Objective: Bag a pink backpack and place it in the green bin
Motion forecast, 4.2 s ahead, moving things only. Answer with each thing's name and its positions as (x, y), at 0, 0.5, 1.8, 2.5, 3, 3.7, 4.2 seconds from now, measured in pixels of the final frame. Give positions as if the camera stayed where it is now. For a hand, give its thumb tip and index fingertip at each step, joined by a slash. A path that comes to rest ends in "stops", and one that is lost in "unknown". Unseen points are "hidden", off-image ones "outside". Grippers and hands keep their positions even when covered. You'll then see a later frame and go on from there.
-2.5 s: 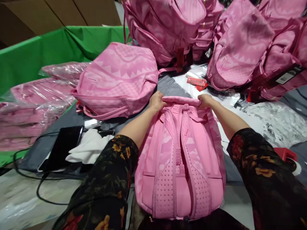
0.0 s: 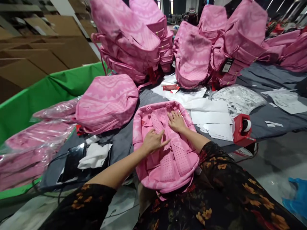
pink backpack: (166, 147) (168, 148) (168, 148) (168, 148) (168, 148) (169, 149) (169, 153)
clear plastic bag: hidden (193, 95) (167, 113) (168, 119) (169, 115) (163, 102) (158, 113)
left hand: (170, 139)/(166, 130) (172, 131)/(168, 120) (172, 123)/(174, 126) (160, 126)/(163, 120) (138, 121)/(137, 122) (139, 119)/(140, 118) (129, 135)/(133, 137)
right hand: (169, 119)/(168, 112) (180, 94)/(179, 96) (179, 128)/(181, 131) (178, 130)/(185, 126) (210, 124)/(211, 125) (179, 110)/(179, 110) unknown

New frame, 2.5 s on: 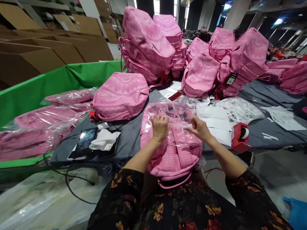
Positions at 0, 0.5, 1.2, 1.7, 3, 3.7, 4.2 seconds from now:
pink backpack: (171, 144) (171, 144) (170, 146) (170, 150) (172, 144) (166, 113) (166, 113)
clear plastic bag: (175, 116) (175, 115) (171, 103) (165, 112) (172, 142) (165, 122) (167, 123)
left hand: (168, 122)/(170, 117) (147, 116)/(146, 117) (147, 115)/(147, 115) (137, 127)/(139, 129) unknown
right hand: (183, 127)/(189, 125) (210, 128)/(212, 129) (183, 112)/(183, 113) unknown

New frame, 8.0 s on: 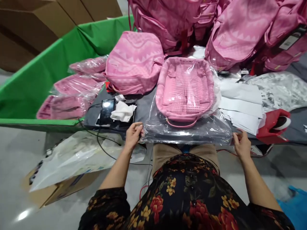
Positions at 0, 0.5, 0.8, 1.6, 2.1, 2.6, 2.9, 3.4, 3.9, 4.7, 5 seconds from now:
clear plastic bag: (185, 102) (186, 101) (186, 102) (188, 97) (191, 97) (191, 97) (190, 97) (191, 97) (190, 94) stops
left hand: (143, 125)/(143, 124) (145, 134)/(147, 127) (151, 137)/(157, 133) (179, 122)/(173, 118) (183, 114)/(178, 117) (187, 115)/(181, 118) (185, 114)/(180, 119) (186, 113)/(179, 119) (186, 113)/(180, 118) (186, 113)/(182, 117) (169, 113)/(168, 114)
right hand: (230, 132)/(232, 130) (233, 131)/(231, 131) (239, 129)/(234, 130) (238, 120)/(229, 124) (243, 114)/(233, 119) (267, 127)/(264, 131) (286, 135)/(284, 141) (288, 141)/(292, 145) (241, 123)/(241, 127) (197, 121)/(199, 114) (197, 119)/(199, 112)

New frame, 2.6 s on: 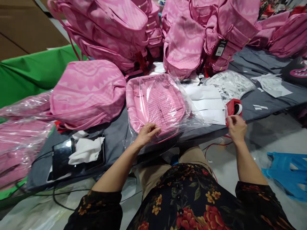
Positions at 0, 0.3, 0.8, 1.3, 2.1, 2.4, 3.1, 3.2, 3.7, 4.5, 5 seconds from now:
clear plastic bag: (159, 110) (159, 111) (159, 110) (157, 108) (155, 108) (156, 107) (158, 108) (159, 108) (158, 107) (156, 109) (150, 110)
left hand: (161, 128)/(157, 133) (160, 128)/(156, 134) (160, 127)/(156, 135) (160, 126)/(157, 133) (160, 126)/(158, 131) (144, 132)/(143, 133) (145, 130)/(145, 131) (145, 130)/(145, 131) (145, 130)/(145, 131) (145, 130)/(144, 132) (146, 128)/(147, 129)
right hand: (228, 115)/(228, 118) (244, 116)/(244, 121) (247, 120)/(250, 122) (204, 121)/(208, 124) (174, 129)/(174, 123) (173, 128)/(173, 121) (242, 120)/(245, 121) (241, 118)/(243, 119) (238, 123)/(243, 129) (210, 141)/(209, 141) (148, 138)/(154, 132)

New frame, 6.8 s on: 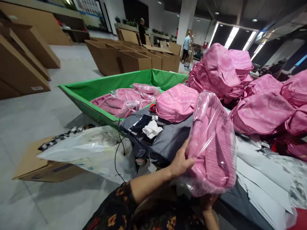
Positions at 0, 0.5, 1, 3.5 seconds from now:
pink backpack: (212, 144) (148, 95) stops
clear plastic bag: (211, 146) (148, 95) stops
pink backpack: (177, 103) (177, 103) (187, 112) (204, 155)
left hand: (195, 158)/(192, 134) (171, 117)/(169, 112) (203, 133)/(203, 134) (210, 127)/(203, 127)

